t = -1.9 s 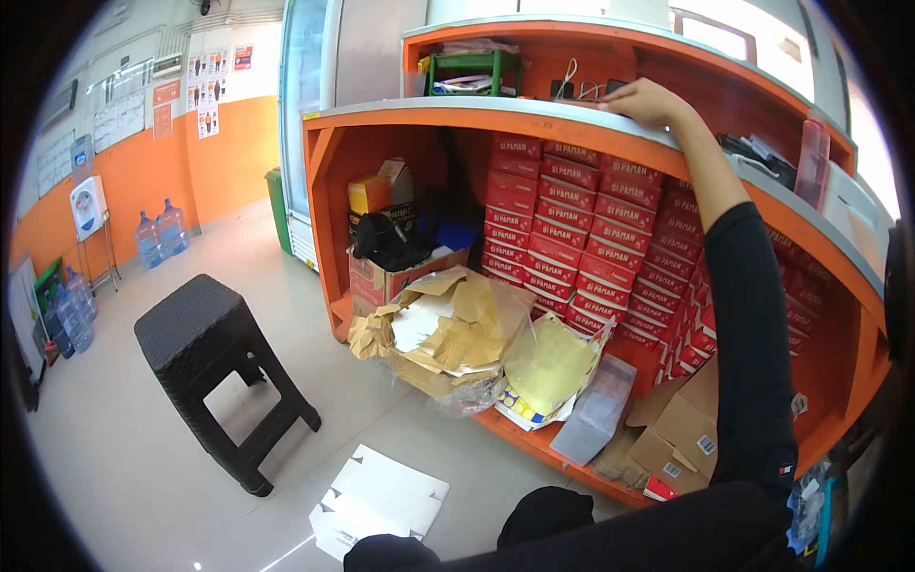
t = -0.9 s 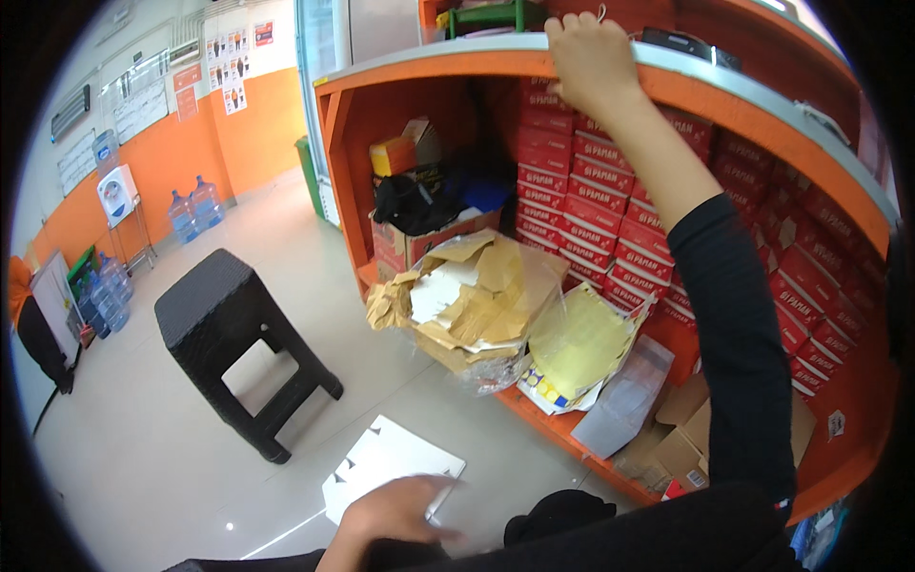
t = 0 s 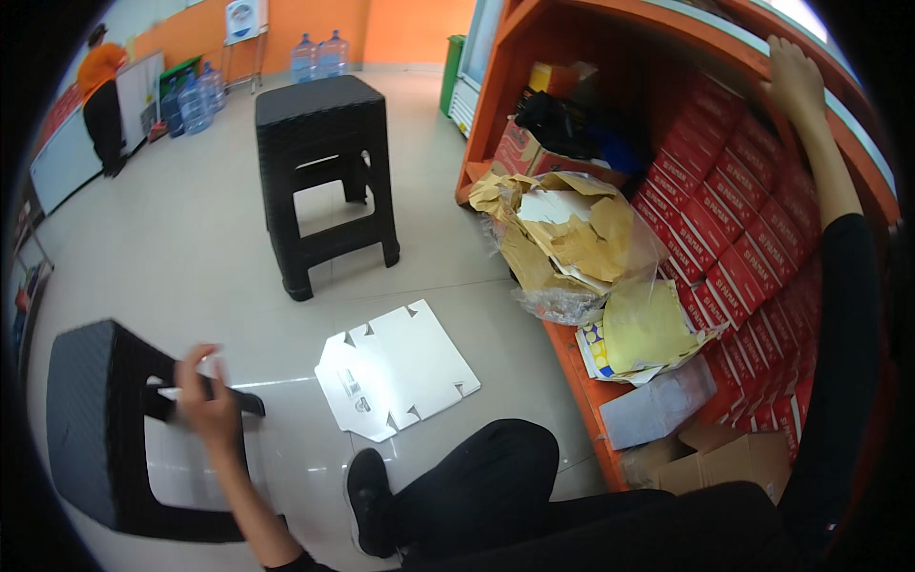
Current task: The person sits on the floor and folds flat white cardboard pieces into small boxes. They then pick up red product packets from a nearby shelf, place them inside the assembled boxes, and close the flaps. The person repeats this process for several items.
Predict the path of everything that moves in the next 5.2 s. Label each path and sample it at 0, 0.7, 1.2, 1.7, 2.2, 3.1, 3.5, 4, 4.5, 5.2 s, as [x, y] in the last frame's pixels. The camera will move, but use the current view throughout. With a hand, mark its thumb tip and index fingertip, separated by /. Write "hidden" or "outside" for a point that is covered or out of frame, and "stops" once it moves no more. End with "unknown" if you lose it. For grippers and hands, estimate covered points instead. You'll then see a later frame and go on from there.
bunch of white-and-red cardboard box blanks: [396, 370] [396, 370] [396, 370] [396, 370] [387, 369] [387, 369] [378, 364] [375, 365] [372, 356] [369, 367]
stack of flat white cardboard box blanks: [396, 373] [396, 373] [396, 373] [396, 373] [388, 372] [388, 372] [378, 368] stops
left hand: [220, 362]/[217, 350] [505, 532]/[494, 524] [360, 474]/[363, 490] [343, 390]/[316, 401] [347, 397]/[310, 395] [332, 388]/[305, 390] [420, 425]/[411, 394] [413, 421]/[408, 404] [403, 403]/[401, 394] [408, 431]/[401, 409]
right hand: [772, 79]/[772, 40] [770, 74]/[767, 48] [770, 79]/[767, 49] [453, 331]/[464, 318] [447, 366]/[462, 359] [457, 388]/[460, 388] [445, 394]/[455, 373] [437, 402]/[448, 379] [445, 391]/[436, 371] [433, 406]/[436, 399]

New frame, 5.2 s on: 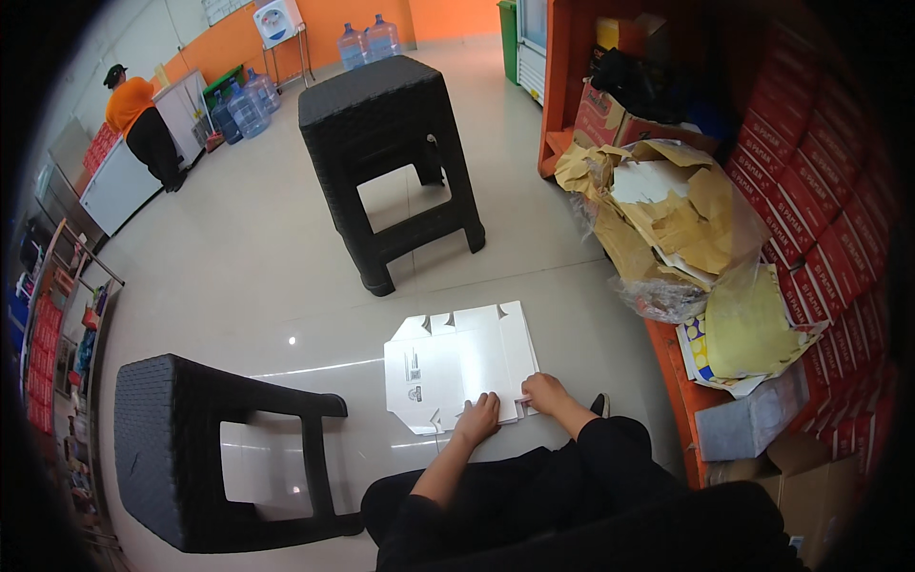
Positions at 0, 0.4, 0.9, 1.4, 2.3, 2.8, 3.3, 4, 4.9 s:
bunch of white-and-red cardboard box blanks: [459, 365] [459, 363] [463, 358] [465, 361] [471, 372] [477, 370] [479, 367] [475, 360] [487, 388]
left hand: [498, 427]/[492, 404] [497, 431]/[493, 406] [497, 420]/[489, 409] [496, 422]/[489, 409] [459, 425]/[454, 414] [433, 426]/[413, 402] [472, 428]/[471, 422] [469, 429]/[468, 422] [484, 409]/[472, 394]
right hand: [526, 402]/[529, 394] [523, 397]/[533, 384] [508, 413]/[503, 393] [528, 396]/[540, 388] [493, 445]/[497, 418] [506, 412]/[503, 407] [516, 420]/[506, 412] [513, 421]/[505, 410] [540, 419]/[523, 422]

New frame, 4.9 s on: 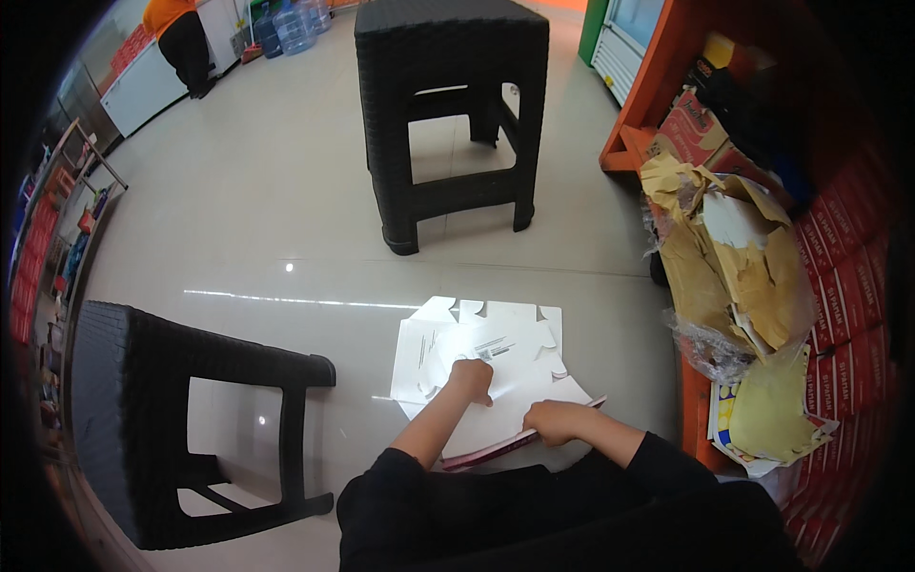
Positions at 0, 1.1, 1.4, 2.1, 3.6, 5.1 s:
bunch of white-and-red cardboard box blanks: [499, 389] [488, 388] [482, 382] [492, 381] [497, 403] [487, 429]
left hand: [487, 407]/[477, 387] [484, 351]/[468, 361] [467, 364]/[451, 358] [450, 436]/[457, 426] [452, 463]/[472, 454] [495, 431]/[487, 393]
right hand: [548, 437]/[528, 434] [519, 363]/[501, 364] [506, 356]/[489, 343] [498, 432]/[491, 398] [527, 353]/[517, 325] [501, 403]/[496, 388]

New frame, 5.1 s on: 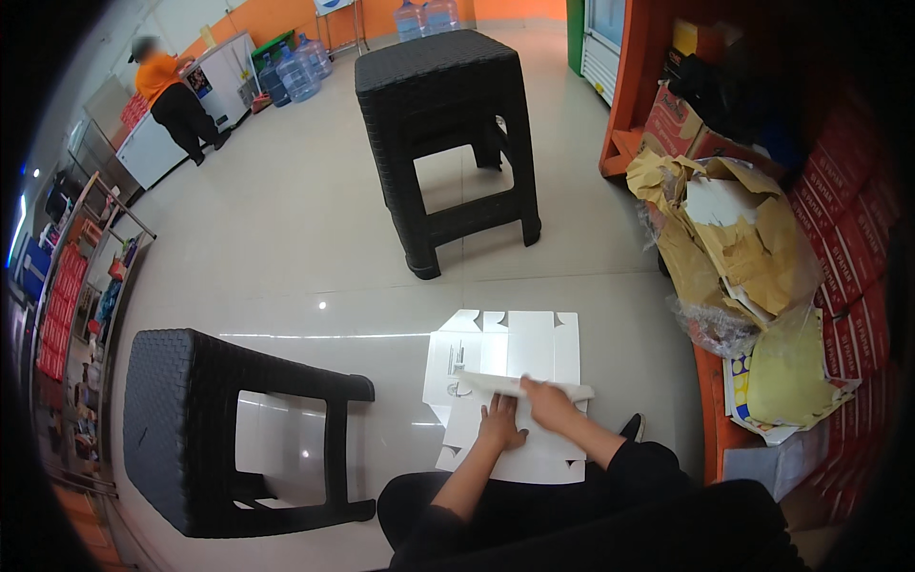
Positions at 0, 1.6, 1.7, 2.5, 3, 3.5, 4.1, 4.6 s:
bunch of white-and-red cardboard box blanks: [518, 429] [523, 401] [525, 400] [518, 396] [499, 339] [510, 352] stops
left hand: [525, 431]/[516, 397] [482, 355]/[467, 349] [482, 354]/[470, 348] [480, 343]/[464, 339] [538, 391]/[524, 353] [518, 404]/[518, 396] [517, 397]/[512, 390] [508, 428]/[497, 378]
right hand: [528, 403]/[522, 389] [562, 349]/[576, 333] [562, 345]/[573, 331] [570, 355]/[576, 356] [564, 354]/[558, 355] [539, 397]/[541, 373] [531, 394]/[535, 385] [540, 404]/[537, 391]

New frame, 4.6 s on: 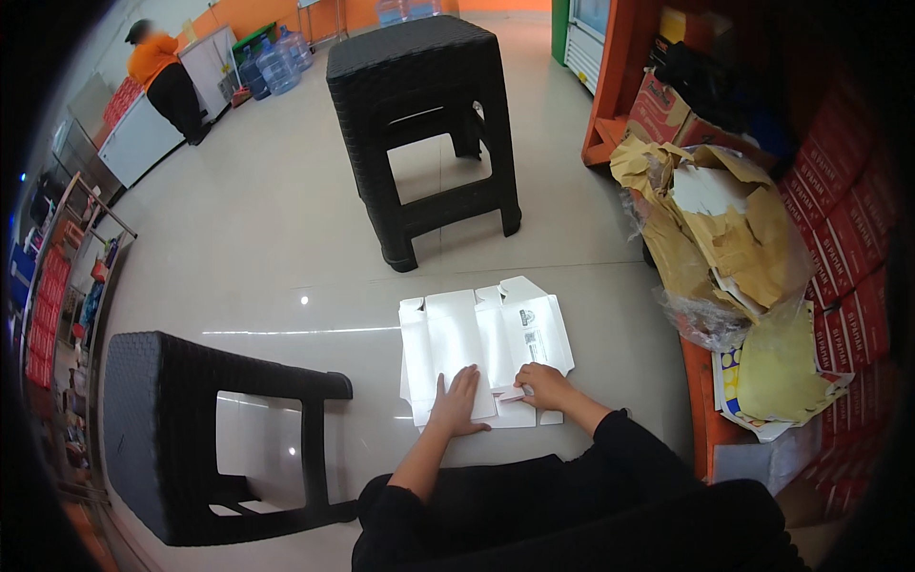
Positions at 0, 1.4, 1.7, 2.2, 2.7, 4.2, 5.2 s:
bunch of white-and-red cardboard box blanks: [483, 350] [484, 346] [483, 337] [483, 341] [495, 351] [448, 338] [506, 359]
left hand: [489, 426]/[476, 374] [462, 407]/[460, 399] [456, 401]/[455, 389] [462, 400]/[457, 396] [441, 341]/[419, 328] [417, 336]/[406, 340] [468, 400]/[464, 404]
right hand: [522, 400]/[518, 387] [491, 400]/[490, 396] [489, 392]/[491, 383] [485, 394]/[481, 389] [536, 375]/[519, 371] [451, 330]/[421, 298] [492, 433]/[475, 409]

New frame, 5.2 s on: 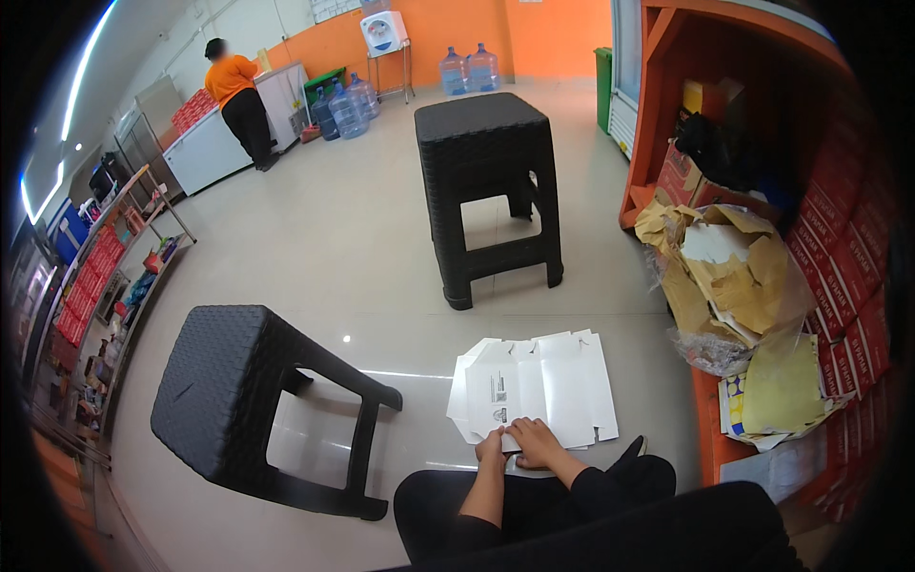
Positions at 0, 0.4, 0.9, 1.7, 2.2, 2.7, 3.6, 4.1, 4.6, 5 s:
left hand: [502, 426]/[498, 431] [502, 426]/[490, 440] [480, 397]/[463, 398] [479, 395]/[464, 395] [487, 392]/[472, 392] [486, 395]/[473, 396] [477, 396]/[467, 400] stops
right hand: [521, 454]/[508, 431] [513, 453]/[509, 429] [597, 387]/[609, 377] [501, 464]/[494, 428] [507, 437]/[500, 426] [505, 431]/[499, 420] [536, 451]/[532, 430] [535, 433]/[534, 429] [534, 443]/[526, 425] [566, 451]/[546, 419]

